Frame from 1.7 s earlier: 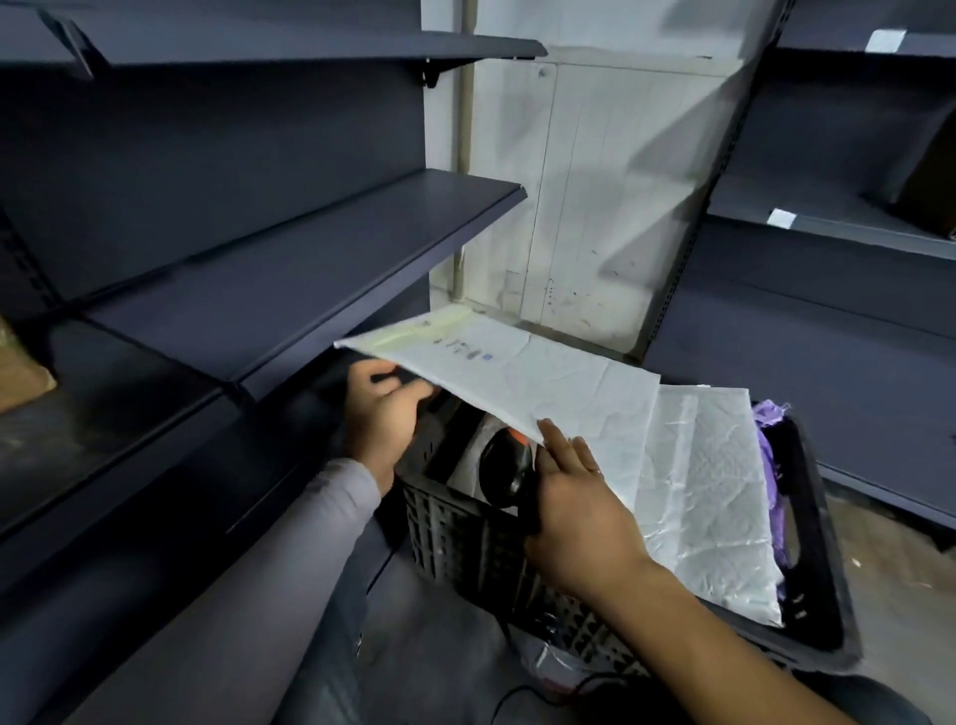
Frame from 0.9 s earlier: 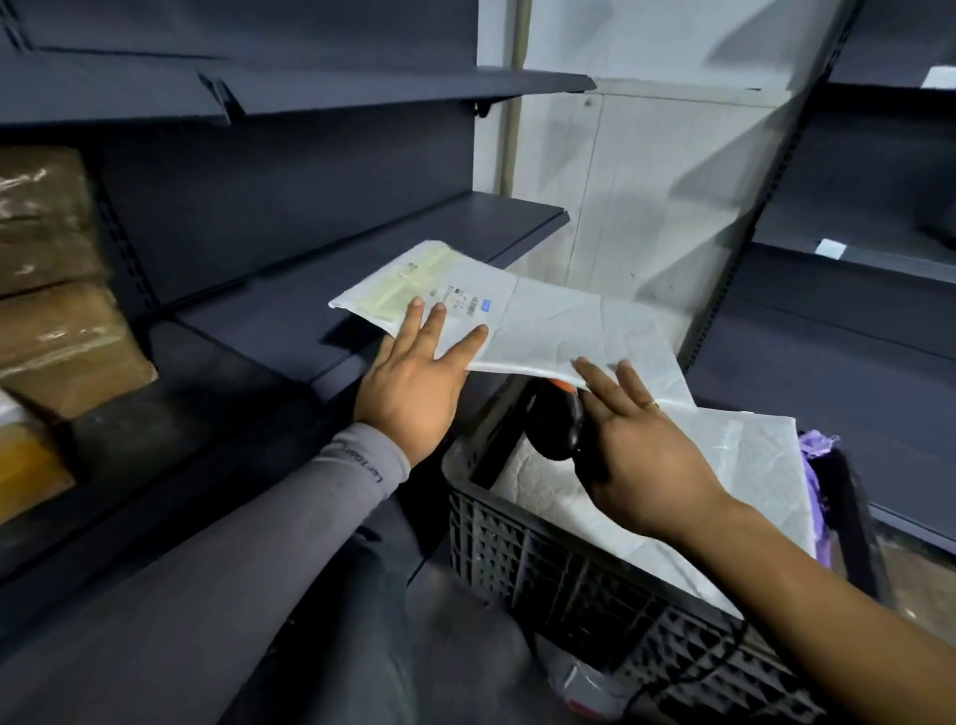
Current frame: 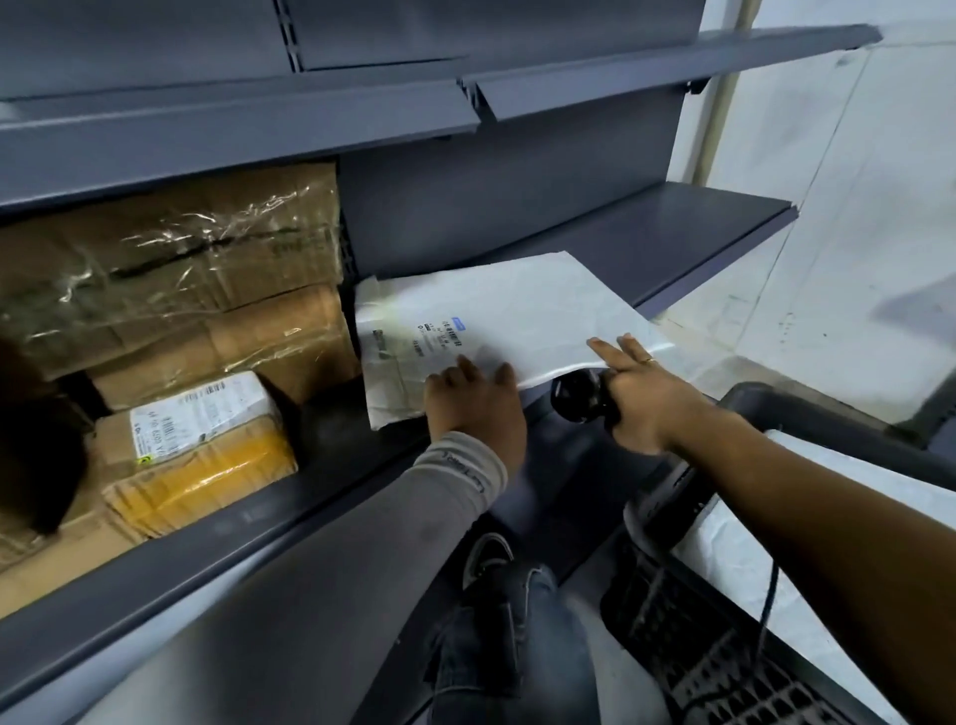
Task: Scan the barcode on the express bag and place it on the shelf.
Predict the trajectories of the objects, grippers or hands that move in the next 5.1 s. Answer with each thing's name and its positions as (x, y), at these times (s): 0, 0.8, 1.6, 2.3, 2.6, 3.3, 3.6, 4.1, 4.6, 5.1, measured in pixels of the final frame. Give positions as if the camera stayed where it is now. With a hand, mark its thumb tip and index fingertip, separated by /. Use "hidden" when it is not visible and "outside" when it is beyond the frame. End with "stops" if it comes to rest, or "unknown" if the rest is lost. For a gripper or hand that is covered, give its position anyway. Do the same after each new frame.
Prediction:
black and orange barcode scanner: (583, 396) (621, 414) outside outside outside outside outside outside outside outside
large smooth white mailer: (493, 326) (472, 315) (526, 298) stops
wrinkled white mailer with blue-marked label: (807, 538) (807, 538) (807, 538) (807, 538) (841, 581) (865, 581) (902, 567) outside outside (915, 547)
left hand: (498, 408)/(501, 363) (539, 357)/(538, 334) (873, 572)/(864, 512) (782, 496)/(770, 467) (789, 465)/(768, 462) (765, 463)/(771, 463) (753, 475)/(755, 441) (756, 388)/(774, 407) (760, 423)/(774, 414) (764, 458)/(771, 412)
right hand: (615, 418)/(598, 389) (647, 443)/(626, 408) outside outside outside outside outside outside outside outside

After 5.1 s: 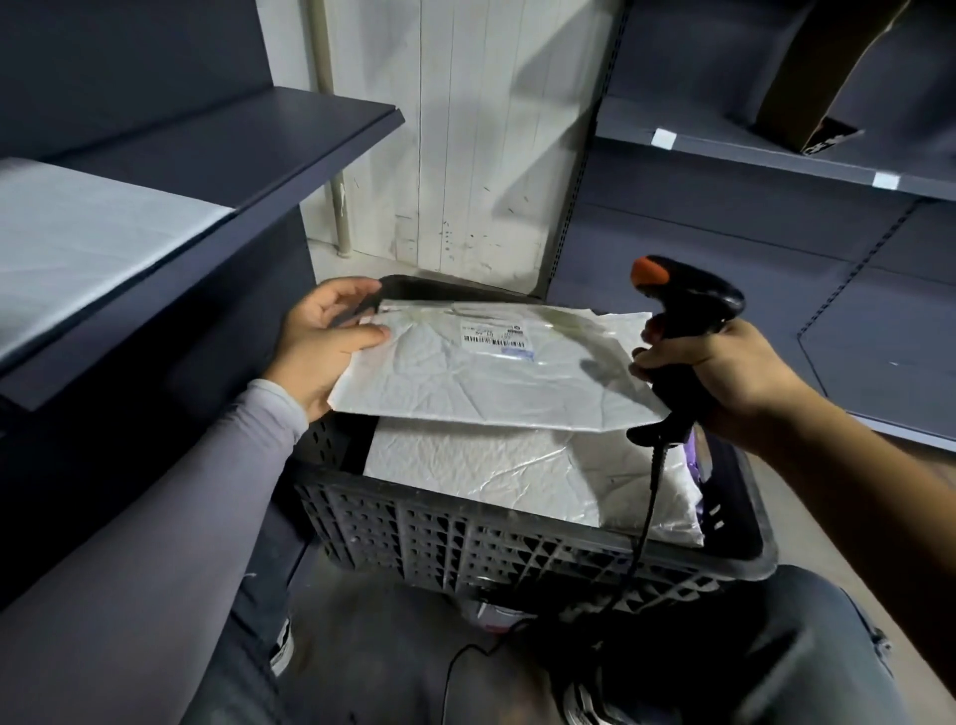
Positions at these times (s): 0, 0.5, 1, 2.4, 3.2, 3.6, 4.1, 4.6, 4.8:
black and orange barcode scanner: (687, 332) (647, 373) (593, 421) (606, 365) (583, 373) (534, 281) (271, 226) (149, 226) (124, 223)
wrinkled white mailer with blue-marked label: (500, 366) (489, 403) (473, 402) (452, 355) (411, 330) (328, 260) outside outside outside
left hand: (384, 338)/(377, 292) (383, 364)/(390, 318) (388, 393)/(407, 365) (372, 361)/(383, 324) (300, 340)/(311, 303) (187, 309)/(201, 268) outside outside outside
right hand: (633, 367)/(640, 327) (607, 394)/(599, 353) (555, 429)/(540, 413) (567, 366)/(549, 355) (548, 370)/(522, 380) (497, 288)/(474, 283) (223, 243)/(188, 230) (107, 244)/(68, 235) (79, 240)/(58, 238)

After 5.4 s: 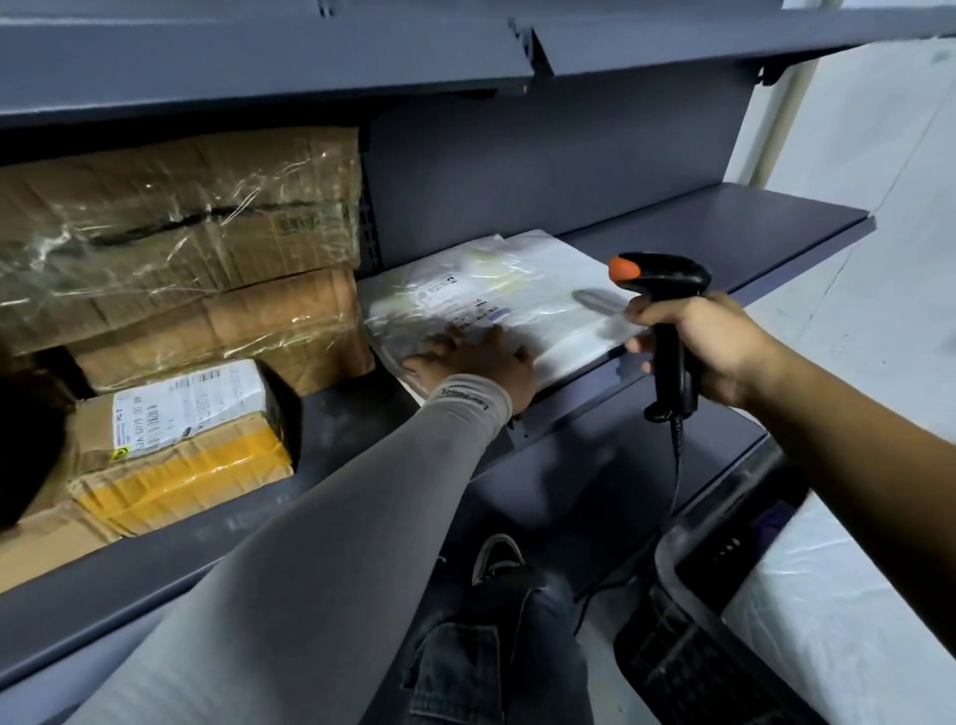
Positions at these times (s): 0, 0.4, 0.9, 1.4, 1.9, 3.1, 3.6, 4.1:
black and orange barcode scanner: (668, 321) (724, 355) outside outside outside outside outside hidden
wrinkled white mailer with blue-marked label: (456, 311) (480, 326) (552, 340) stops
creased white mailer with red-marked label: (836, 620) (836, 620) (836, 620) (836, 620) (836, 620) outside outside outside
left hand: (518, 348)/(488, 321) (572, 371)/(541, 334) (833, 522)/(785, 451) (951, 641)/(911, 568) (930, 646)/(913, 569) (836, 539)/(858, 534) (817, 462)/(834, 452) (783, 407)/(809, 408)
right hand: (635, 319)/(627, 309) (689, 346)/(682, 334) outside outside outside outside outside outside

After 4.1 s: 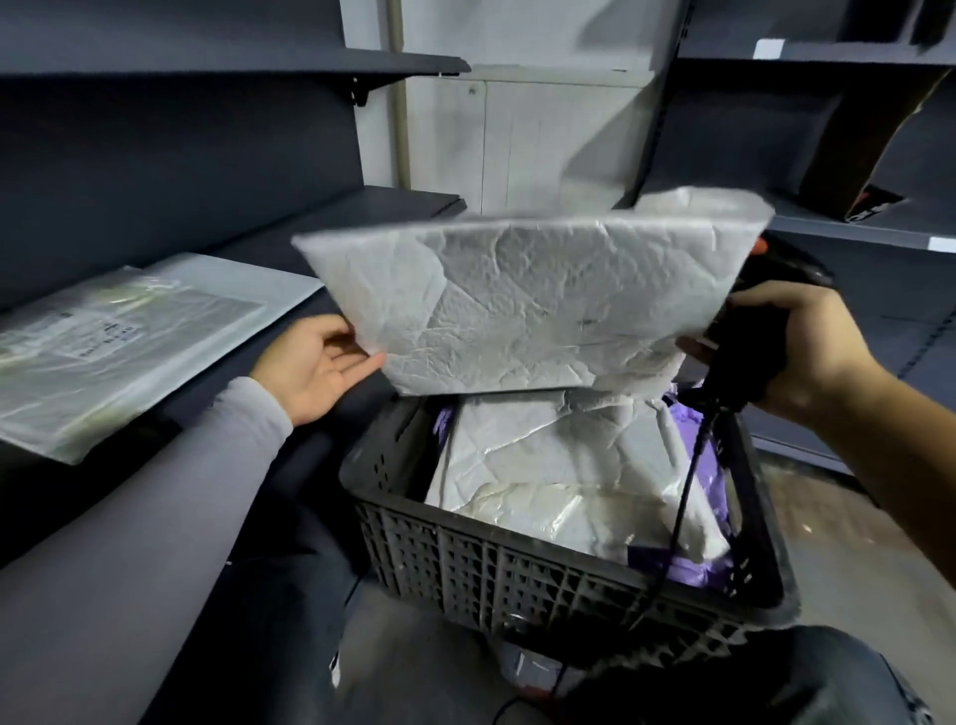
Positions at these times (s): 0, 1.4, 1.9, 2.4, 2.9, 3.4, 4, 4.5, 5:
black and orange barcode scanner: (754, 321) (657, 368) (661, 357) (599, 399) (590, 403) (592, 406) (622, 380) (570, 374) (522, 386)
creased white mailer with red-marked label: (530, 303) (514, 446) (508, 390) (508, 371) (474, 361) (476, 361) (479, 333) (434, 309) (410, 362)
left hand: (359, 325)/(373, 320) (389, 433)/(407, 411) (393, 386)/(402, 365) (395, 384)/(401, 365) (384, 388)/(389, 365) (386, 388)/(391, 371) (378, 374)/(380, 353) (353, 364)/(358, 339) (339, 375)/(343, 353)
right hand: (721, 306)/(703, 277) (625, 382)/(632, 378) (634, 375)/(635, 366) (572, 409)/(570, 398) (563, 415)/(561, 407) (567, 421)/(564, 416) (591, 379)/(594, 370) (548, 374)/(537, 351) (496, 382)/(487, 378)

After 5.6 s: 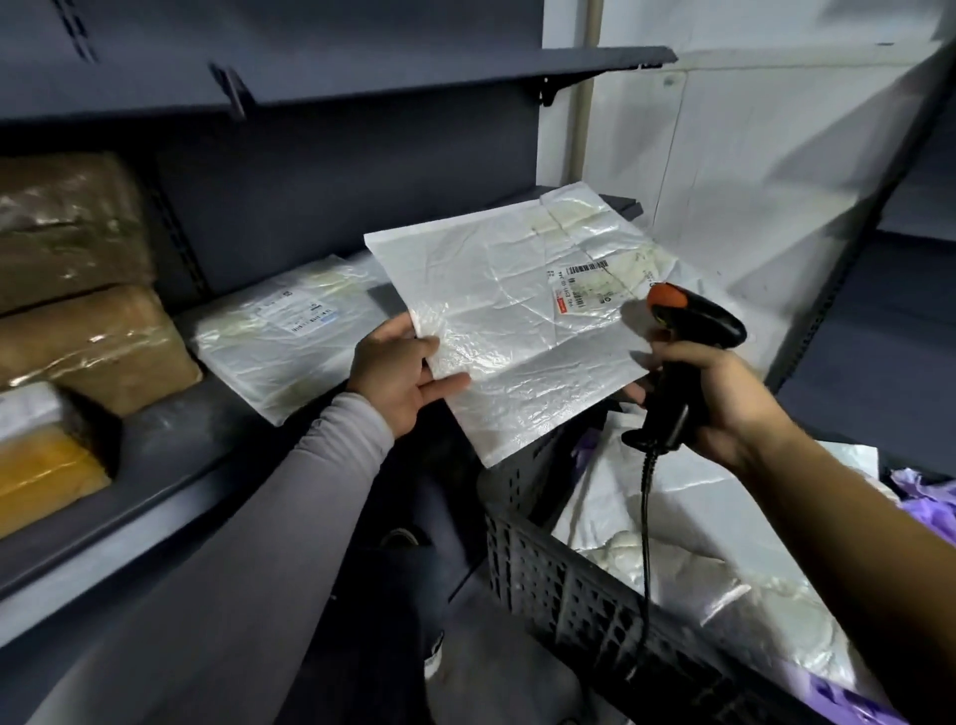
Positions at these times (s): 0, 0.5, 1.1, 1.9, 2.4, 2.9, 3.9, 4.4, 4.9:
black and orange barcode scanner: (681, 356) (526, 331) (444, 323) (441, 330) (540, 378) (816, 465) (892, 561) (934, 573) outside
creased white mailer with red-marked label: (523, 314) (379, 307) (311, 305) (303, 303) (394, 328) stops
thick white bubble mailer: (717, 553) (717, 553) (717, 553) (717, 553) (717, 553) (717, 553) (717, 553) (735, 535) (752, 511)
left hand: (438, 350)/(446, 319) (285, 346)/(298, 328) (357, 369)/(333, 338) (336, 354)/(311, 320) (449, 391)/(430, 351) (631, 468)/(613, 413) (685, 532)/(663, 471) (685, 531)/(667, 472) (634, 425)/(614, 388)
right hand: (648, 350)/(636, 337) (497, 327)/(489, 313) (417, 321)/(414, 317) (412, 336)/(416, 326) (505, 390)/(513, 383) (764, 459)/(761, 449) (838, 549)/(839, 538) (869, 550)/(866, 528) (938, 518)/(943, 511)

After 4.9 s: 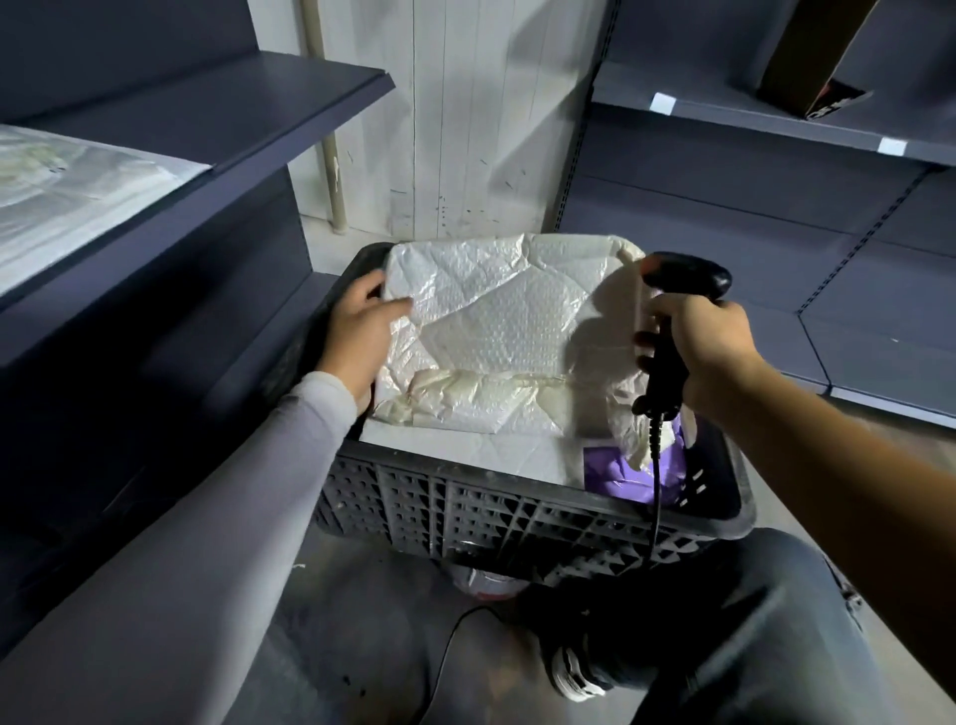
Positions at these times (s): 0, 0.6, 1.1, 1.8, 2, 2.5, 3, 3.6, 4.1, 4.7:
black and orange barcode scanner: (675, 317) (679, 289) (675, 286) (663, 283) (674, 266) (653, 273) (558, 350) (533, 343) (521, 323) (582, 309)
thick white bubble mailer: (511, 332) (479, 284) (471, 311) (466, 322) (478, 325) (407, 285) (418, 327) (417, 300) stops
left hand: (414, 301)/(389, 270) (309, 293)/(326, 277) (323, 314)/(318, 274) (329, 336)/(345, 313) (339, 358)/(362, 328) (330, 333)/(338, 292) (332, 357)/(342, 326) (321, 336)/(324, 303) (319, 333)/(314, 300) (317, 321)/(304, 288)
right hand: (648, 317)/(650, 310) (651, 270)/(643, 267) (625, 272)/(634, 258) (611, 305)/(628, 287) (621, 291)/(640, 264) (611, 279)/(624, 253) (520, 340)/(517, 333) (496, 340)/(496, 328) (486, 328)/(488, 319) (548, 295)/(553, 290)

